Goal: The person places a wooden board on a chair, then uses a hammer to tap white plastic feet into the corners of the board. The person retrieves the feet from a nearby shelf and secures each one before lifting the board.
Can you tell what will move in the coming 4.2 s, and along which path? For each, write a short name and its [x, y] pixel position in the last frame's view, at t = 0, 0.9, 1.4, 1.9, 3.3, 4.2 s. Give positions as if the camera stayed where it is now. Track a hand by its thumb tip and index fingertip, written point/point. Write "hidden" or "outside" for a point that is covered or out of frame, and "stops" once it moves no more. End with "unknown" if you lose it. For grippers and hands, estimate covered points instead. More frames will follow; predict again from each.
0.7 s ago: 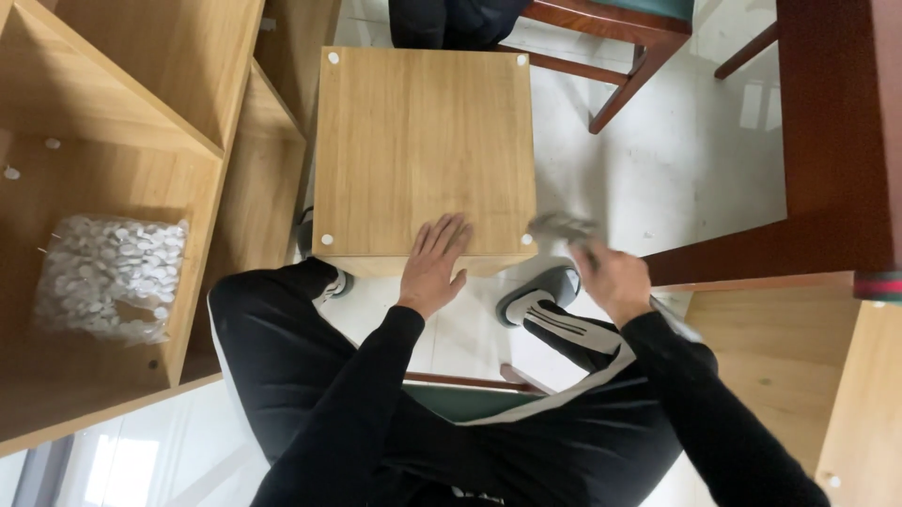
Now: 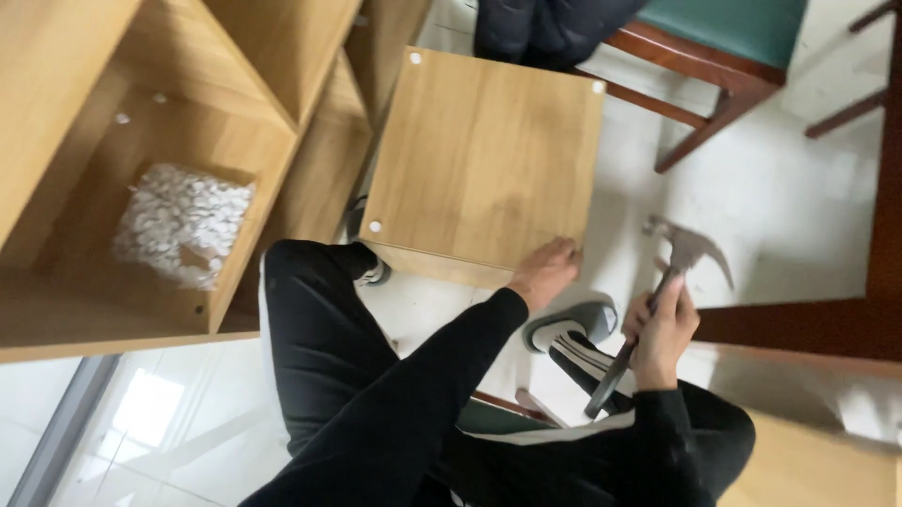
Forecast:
claw hammer: [660, 296] [428, 242] [232, 175] [200, 154] [218, 149] [218, 149]
square wooden box with white feet: [483, 166] [483, 166] [483, 166] [483, 166] [494, 161] [558, 397]
left hand: [558, 271]/[572, 261] [420, 317]/[433, 335] [260, 189]/[288, 203] [234, 151]/[247, 159] [406, 184]/[381, 189] [451, 399]/[429, 404]
right hand: [681, 274]/[654, 262] [554, 242]/[523, 225] [589, 262]/[563, 256] [587, 271]/[568, 267] [583, 243]/[588, 253] outside

